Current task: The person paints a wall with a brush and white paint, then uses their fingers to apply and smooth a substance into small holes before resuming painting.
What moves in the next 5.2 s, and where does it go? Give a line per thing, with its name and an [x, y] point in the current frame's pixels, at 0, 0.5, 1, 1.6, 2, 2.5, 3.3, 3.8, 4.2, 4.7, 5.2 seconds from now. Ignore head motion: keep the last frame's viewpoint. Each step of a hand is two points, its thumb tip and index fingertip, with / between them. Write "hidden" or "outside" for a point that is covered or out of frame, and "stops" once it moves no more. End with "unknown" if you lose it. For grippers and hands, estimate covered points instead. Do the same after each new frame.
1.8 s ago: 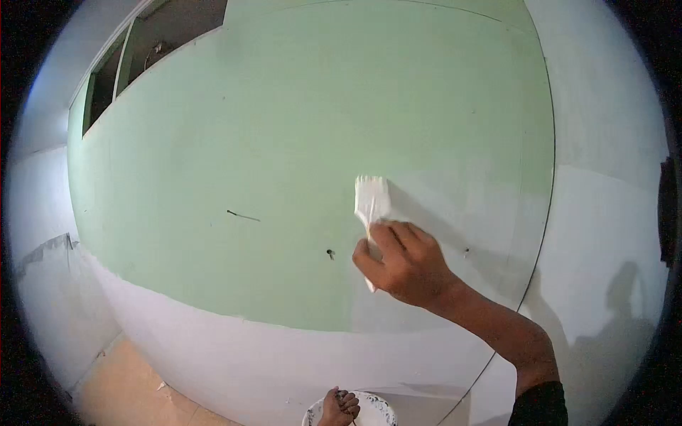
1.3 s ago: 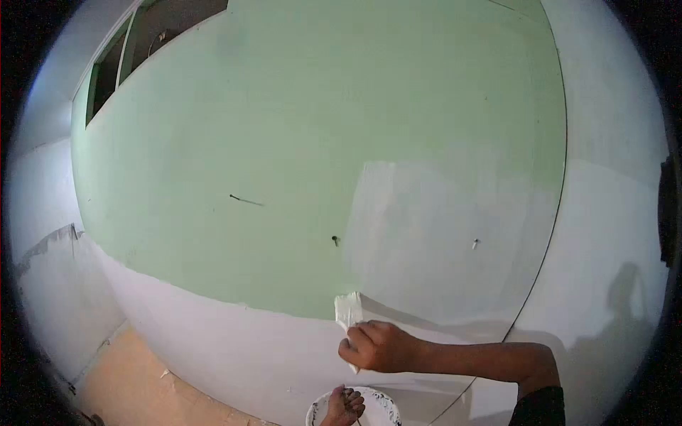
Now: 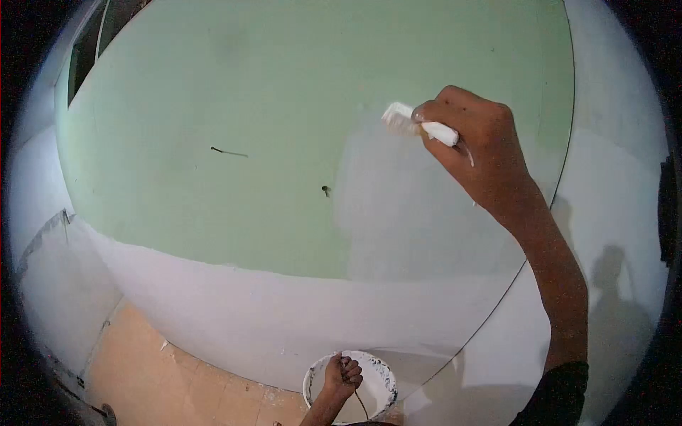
white paintbrush: [413, 122] [345, 297] [353, 149] [331, 297] [361, 263] [356, 240] [399, 227] [354, 309] [367, 255] [349, 289] [358, 264]
right hand: [429, 133]/[421, 121] [346, 323]/[345, 320] [348, 162]/[357, 152] [342, 318]/[335, 312] [363, 294]/[359, 292] [368, 253]/[360, 244] [402, 243]/[402, 234] [366, 328]/[358, 322] [369, 284]/[367, 279] [362, 301]/[351, 296] [374, 287]/[369, 276]

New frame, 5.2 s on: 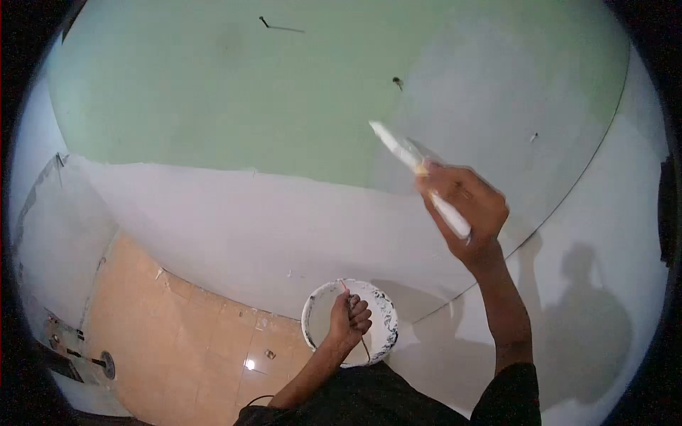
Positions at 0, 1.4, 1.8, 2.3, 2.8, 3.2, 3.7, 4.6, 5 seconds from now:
white paintbrush: [413, 163] [471, 7] [369, 175] [478, 17] [377, 205] [402, 230] [396, 238] [385, 120] [371, 159]
right hand: [427, 197]/[427, 180] [479, 5]/outside [362, 218]/[364, 209] [477, 37]/[476, 18] [383, 240]/[379, 234] [411, 258]/[404, 245] [410, 260]/[402, 245] [395, 117]/[391, 108] [372, 190]/[374, 194]

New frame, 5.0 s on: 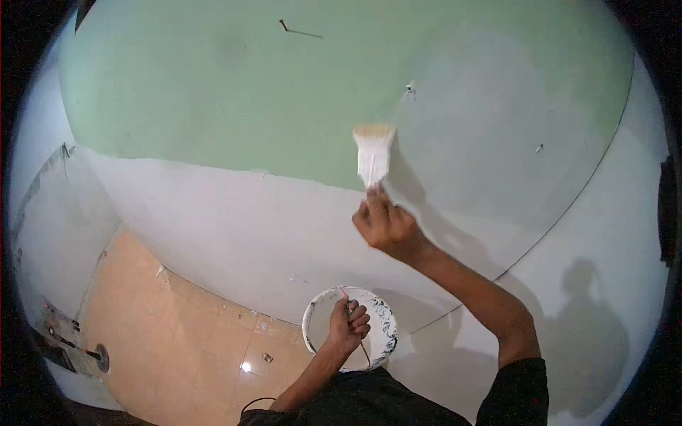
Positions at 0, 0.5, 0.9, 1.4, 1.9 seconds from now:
white paintbrush: [373, 170] [403, 165] [395, 183] [421, 121] [445, 69]
right hand: [373, 202]/[375, 206] [411, 178]/[410, 163] [391, 217]/[392, 213] [429, 131]/[430, 122] [443, 108]/[438, 99]

